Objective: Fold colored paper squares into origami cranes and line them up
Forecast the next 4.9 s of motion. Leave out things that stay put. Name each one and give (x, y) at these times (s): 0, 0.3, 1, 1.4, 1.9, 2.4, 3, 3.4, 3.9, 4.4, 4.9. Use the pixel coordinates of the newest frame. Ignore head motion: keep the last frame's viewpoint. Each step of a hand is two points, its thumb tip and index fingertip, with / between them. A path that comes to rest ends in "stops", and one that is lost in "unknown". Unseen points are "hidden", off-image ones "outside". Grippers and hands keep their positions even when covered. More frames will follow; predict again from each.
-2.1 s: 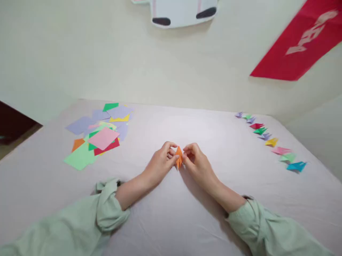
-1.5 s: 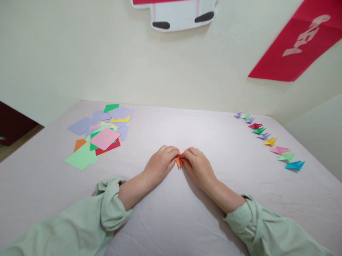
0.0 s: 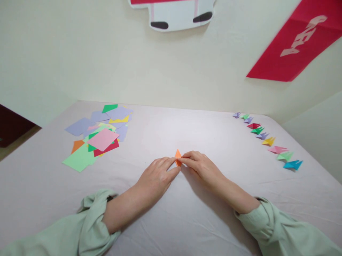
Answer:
orange folded origami paper: (178, 159) (179, 159) (177, 155) (173, 154) stops
left hand: (175, 176)/(181, 169) (174, 175)/(179, 171) (171, 167)/(175, 160) (165, 159)/(171, 150) (167, 160)/(175, 153) (172, 158)/(173, 154) (170, 161)/(174, 153) (173, 159)/(173, 154) (174, 160)/(173, 154) (173, 154)/(172, 154) (172, 151)/(170, 153)
right hand: (187, 165)/(178, 162) (185, 158)/(177, 153) (187, 155)/(180, 155) (181, 162)/(175, 163) (182, 158)/(174, 156) (179, 155)/(176, 155) (178, 156)/(176, 154) (179, 157)/(175, 154) (178, 156)/(175, 153) (177, 153)/(176, 154) (177, 150)/(178, 154)

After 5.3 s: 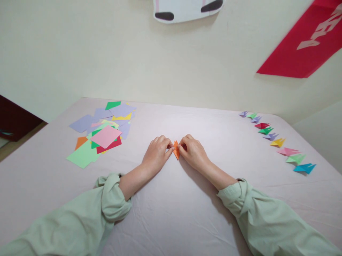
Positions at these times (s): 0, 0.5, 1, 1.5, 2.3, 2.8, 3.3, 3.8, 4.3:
left hand: (175, 149)/(171, 150) (175, 148)/(173, 146) (172, 148)/(173, 145) (172, 153)/(176, 148) (172, 155)/(177, 149) (171, 155)/(177, 148) (169, 155)/(175, 148) (169, 153)/(179, 146) (173, 151)/(177, 147)
right hand: (180, 146)/(181, 150) (179, 144)/(179, 146) (181, 142)/(180, 144) (181, 142)/(181, 145) (184, 153)/(178, 149) (184, 153)/(179, 149) (188, 153)/(183, 151) (186, 148)/(180, 147) (184, 146)/(180, 147)

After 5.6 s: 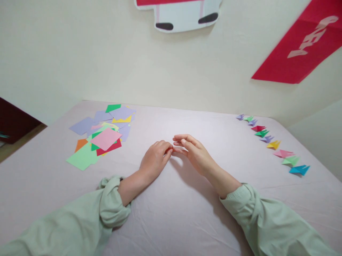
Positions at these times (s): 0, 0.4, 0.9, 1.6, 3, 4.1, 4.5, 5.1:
orange folded origami paper: (171, 149) (176, 150) (178, 156) (178, 154) stops
left hand: (172, 150)/(173, 152) (174, 150)/(173, 148) (175, 157)/(180, 155) (175, 155)/(175, 158) (175, 156)/(177, 158) (175, 164)/(179, 159) (176, 169)/(179, 157) (179, 170)/(181, 161)
right hand: (182, 140)/(178, 139) (179, 147)/(178, 143) (180, 148)/(179, 144) (181, 155)/(182, 159) (182, 153)/(183, 156) (179, 150)/(179, 151) stops

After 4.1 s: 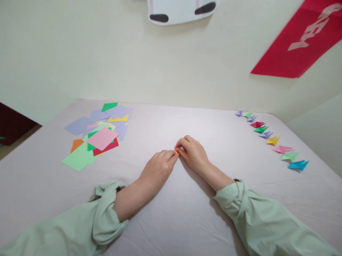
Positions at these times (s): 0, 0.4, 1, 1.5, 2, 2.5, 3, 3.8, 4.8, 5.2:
orange folded origami paper: (177, 152) (177, 152) (177, 152) (176, 152) (175, 151) (176, 151) (176, 152) (174, 152) (176, 161) (177, 163)
left hand: (174, 163)/(178, 157) (174, 168)/(178, 156) (177, 169)/(179, 159) (174, 171)/(174, 156) (174, 170)/(174, 156) (173, 171)/(176, 156) (173, 170)/(174, 156) (166, 157)/(173, 143) (172, 160)/(173, 160) (174, 164)/(176, 164)
right hand: (178, 149)/(177, 149) (178, 148)/(177, 149) (180, 148)/(177, 149) (179, 148)/(177, 149) (179, 153)/(177, 146) (180, 153)/(178, 146) (183, 153)/(177, 146) (183, 153)/(175, 155) (183, 157)/(178, 160) (182, 162)/(179, 164)

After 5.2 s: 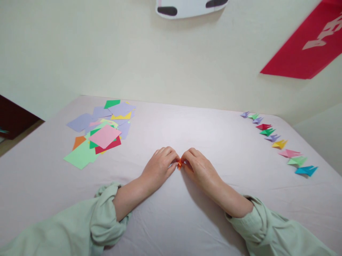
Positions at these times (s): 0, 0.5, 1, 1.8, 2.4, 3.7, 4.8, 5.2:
left hand: (177, 164)/(179, 164) (178, 160)/(177, 163) (179, 160)/(177, 162) (178, 160)/(177, 162) (178, 159)/(177, 161) (175, 157)/(175, 159) (169, 166)/(181, 161) (169, 163)/(183, 159)

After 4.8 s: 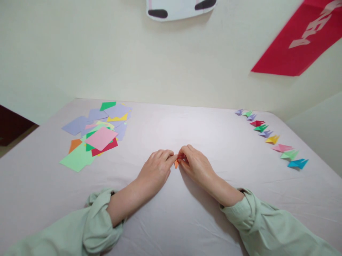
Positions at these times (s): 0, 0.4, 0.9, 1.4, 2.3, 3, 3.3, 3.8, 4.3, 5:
orange folded origami paper: (177, 162) (176, 161) (177, 162) (176, 161) (175, 151) (180, 156) (181, 156) (180, 161) (180, 164) (178, 165)
left hand: (167, 166)/(179, 160) (167, 162)/(180, 158) (166, 164)/(179, 159) (172, 162)/(179, 157) (172, 152)/(174, 155) (172, 160)/(178, 156) (177, 164)/(180, 159) (174, 161)/(177, 159) (176, 165)/(179, 167) (177, 163)/(176, 166)
right hand: (183, 158)/(180, 159) (182, 166)/(176, 163) (185, 170)/(177, 165) (188, 156)/(184, 151) (186, 154)/(181, 150) (181, 156)/(178, 149) (184, 154)/(182, 148) (182, 155)/(180, 153) (181, 158)/(175, 155) (182, 162)/(181, 167)

